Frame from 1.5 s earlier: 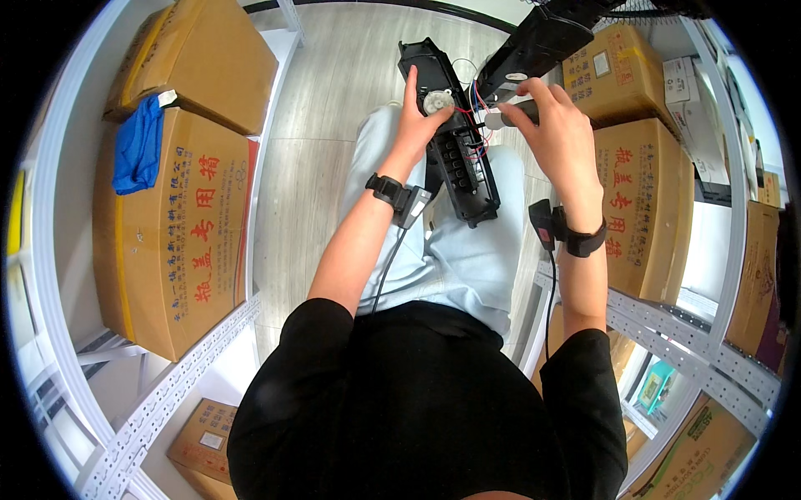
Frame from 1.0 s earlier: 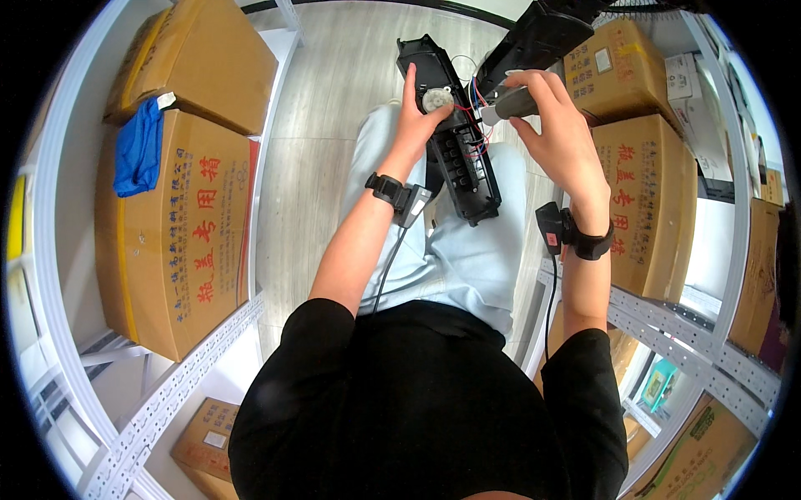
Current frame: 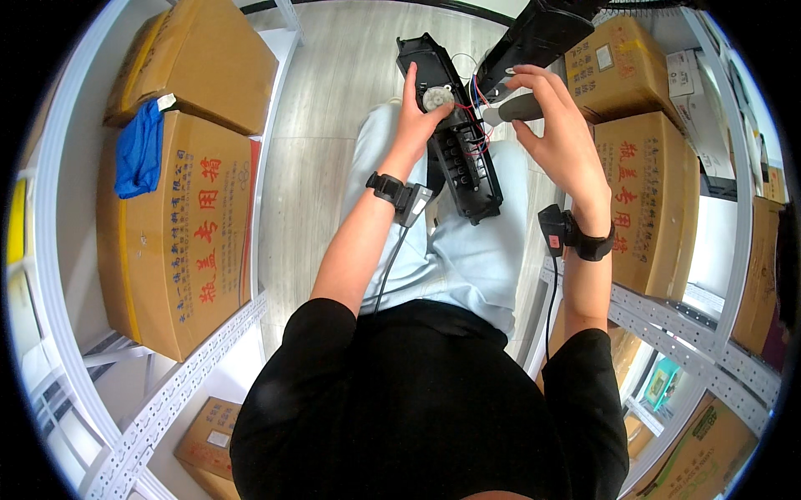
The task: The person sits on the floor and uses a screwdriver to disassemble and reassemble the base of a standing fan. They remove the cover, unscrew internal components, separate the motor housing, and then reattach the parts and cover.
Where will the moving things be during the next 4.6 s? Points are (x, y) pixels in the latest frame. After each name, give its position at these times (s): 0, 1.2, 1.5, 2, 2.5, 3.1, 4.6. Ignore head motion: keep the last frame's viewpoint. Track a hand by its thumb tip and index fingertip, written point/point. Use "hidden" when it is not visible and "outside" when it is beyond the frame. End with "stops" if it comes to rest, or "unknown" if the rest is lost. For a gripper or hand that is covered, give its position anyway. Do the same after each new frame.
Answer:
gray-handled screwdriver: (506, 112) (513, 109) (518, 111) (514, 121) (514, 122) (514, 123) (526, 112)
left hand: (453, 108)/(414, 63) (453, 108)/(417, 63) (452, 107)/(426, 66) (452, 106)/(425, 66) (452, 106)/(424, 66) (451, 107)/(425, 66) (450, 105)/(446, 80)
right hand: (505, 117)/(516, 82) (518, 109)/(526, 91) (528, 110)/(536, 93) (521, 119)/(529, 105) (522, 122)/(531, 109) (522, 123)/(531, 112) (539, 125)/(544, 104)

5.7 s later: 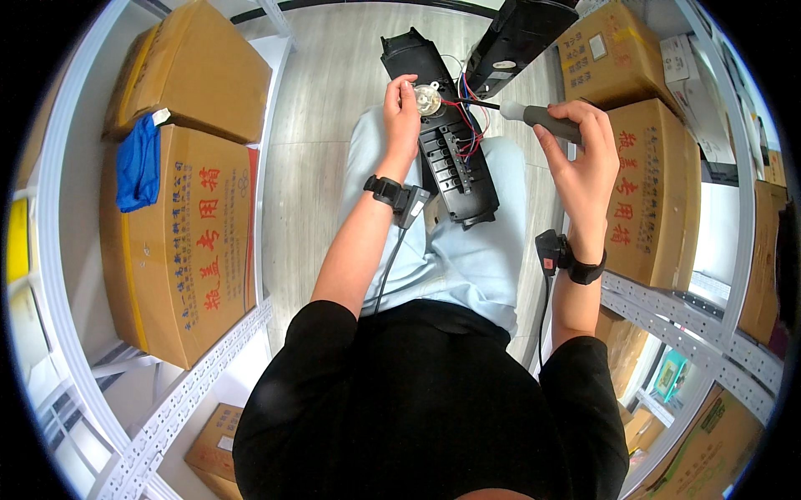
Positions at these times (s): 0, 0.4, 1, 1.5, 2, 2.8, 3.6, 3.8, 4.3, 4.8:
gray-handled screwdriver: (528, 115) (539, 139) (536, 188) (532, 191) (528, 192) (517, 189) (522, 193) (519, 191) (513, 193) (512, 190)
left hand: (407, 82)/(417, 80) (408, 82)/(403, 63) (430, 92)/(403, 62) stops
right hand: (542, 129)/(556, 113) (554, 153)/(567, 137) (549, 195)/(559, 178) (543, 199)/(552, 183) (538, 205)/(541, 192) (516, 190)/(540, 184) (528, 192)/(535, 169) (516, 196)/(521, 166) (509, 199)/(518, 178) (512, 201)/(520, 182)

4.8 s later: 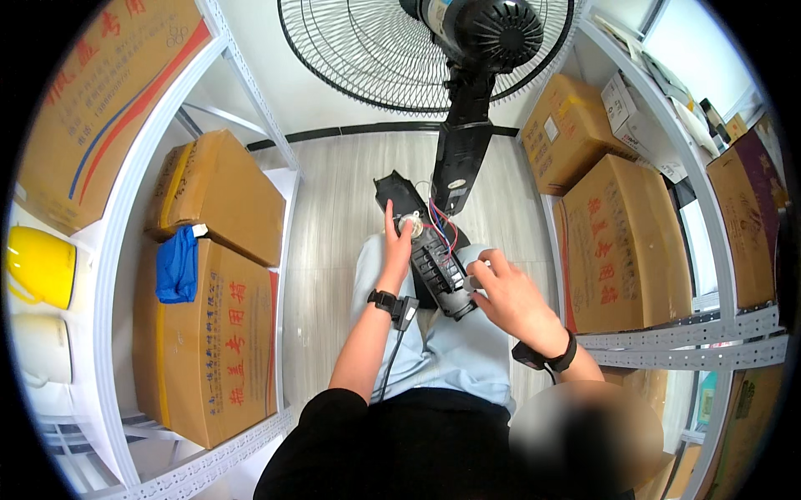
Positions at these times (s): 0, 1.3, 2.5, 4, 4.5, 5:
gray-handled screwdriver: (473, 282) (478, 280) (486, 275) (472, 280) (457, 291) (424, 208)
right hand: (475, 291)/(477, 275) (482, 286)/(482, 266) (489, 277)/(488, 255) (473, 287)/(470, 271) (466, 294)/(461, 284) (424, 219)/(424, 205)

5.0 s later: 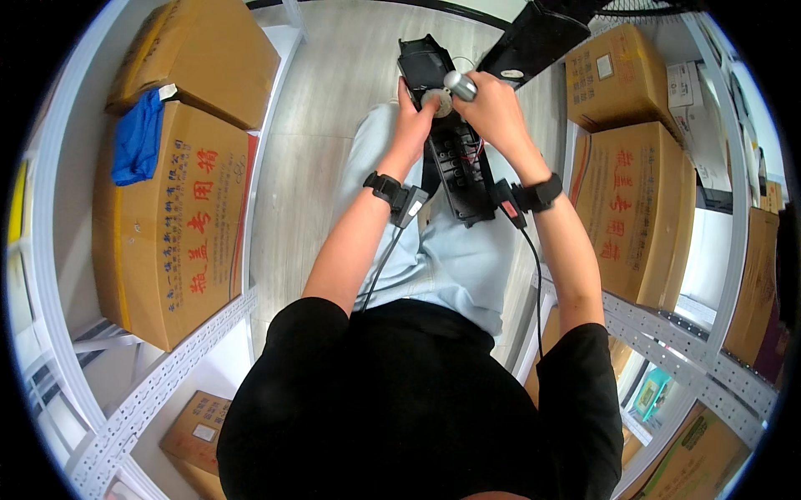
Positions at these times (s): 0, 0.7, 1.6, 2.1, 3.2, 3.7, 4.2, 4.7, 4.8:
gray-handled screwdriver: (462, 87) (456, 96) (503, 116) (502, 120) (497, 134) (470, 175) (483, 168) (516, 171) (530, 172)
round white fan timer: (437, 102) (437, 100) (480, 109) (485, 111) (447, 109) stops
black push-button switch strip: (461, 159) (467, 157) (460, 158) (458, 160) (459, 160) (457, 153) (465, 153) (483, 152) (492, 149)
left hand: (439, 95)/(402, 77) (434, 92)/(410, 75) (417, 85)/(408, 72) (416, 87)/(401, 74) (439, 107)/(405, 74) stops
right hand: (458, 100)/(463, 84) (447, 110)/(453, 86) (484, 124)/(490, 91) (486, 125)/(496, 97) (477, 139)/(487, 123) (464, 182)/(478, 161) (468, 178)/(486, 155) (490, 176)/(501, 165) (501, 172)/(509, 164)

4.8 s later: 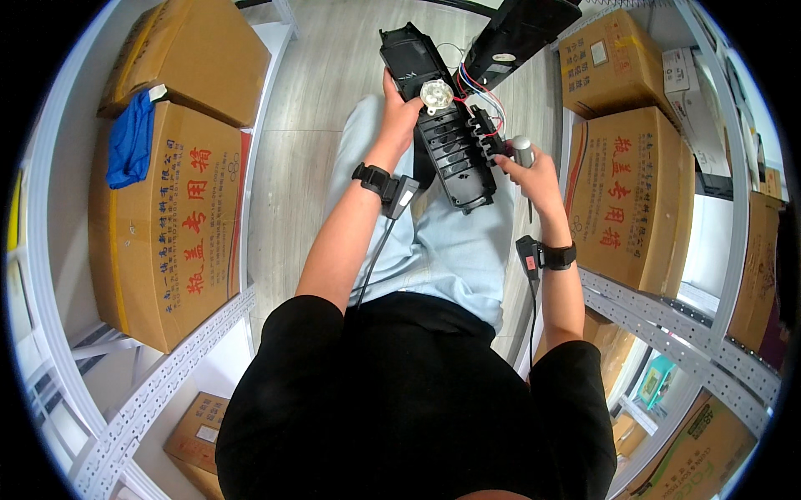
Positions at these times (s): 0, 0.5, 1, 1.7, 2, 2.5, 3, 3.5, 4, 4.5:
gray-handled screwdriver: (524, 157) (527, 158) (537, 154) (519, 147) (519, 142) (533, 165) (531, 162) (531, 164) (532, 165) (506, 125)
black push-button switch strip: (486, 135) (492, 141) (501, 144) (495, 142) (493, 142) (496, 146) (495, 141) (496, 143) (495, 142) (486, 132)
right hand: (495, 159)/(503, 150) (502, 157)/(506, 148) (518, 160)/(524, 144) (506, 154)/(516, 143) (505, 147)/(516, 130) (509, 146)/(511, 148) (509, 143)/(509, 143) (509, 144)/(510, 145) (514, 140)/(512, 145) (483, 126)/(491, 110)

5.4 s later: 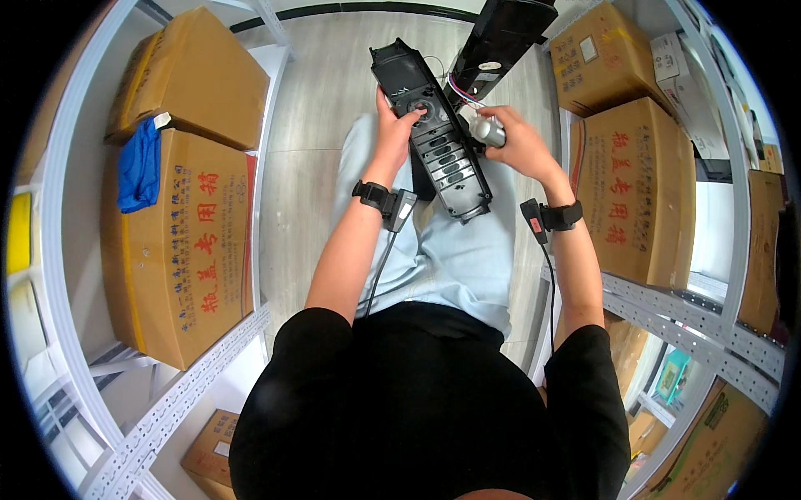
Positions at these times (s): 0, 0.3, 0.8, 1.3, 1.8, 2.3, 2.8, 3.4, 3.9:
black plastic fan control cover: (431, 130) (431, 131) (434, 130) (356, 107) (188, 109) (152, 103) (156, 93) (137, 96) (137, 96)
gray-handled screwdriver: (493, 132) (485, 151) (488, 143) (486, 141) (491, 146) (495, 159) (495, 157) (476, 92) (451, 142)
round white fan timer: (478, 127) (477, 141) hidden hidden hidden hidden hidden hidden (428, 120)
left hand: (421, 113)/(386, 80) (420, 113)/(387, 80) (423, 113)/(391, 81) (322, 97)/(291, 81) (157, 124)/(148, 121) (130, 125)/(130, 126) (120, 127)/(134, 127) (350, 88)/(345, 83) (411, 111)/(411, 96)
right hand: (491, 147)/(480, 111) (489, 163)/(477, 138) (484, 151)/(484, 128) (483, 148)/(483, 127) (486, 151)/(488, 131) (495, 167)/(494, 144) (497, 164)/(498, 144) (450, 103)/(454, 99) (431, 118)/(432, 118)

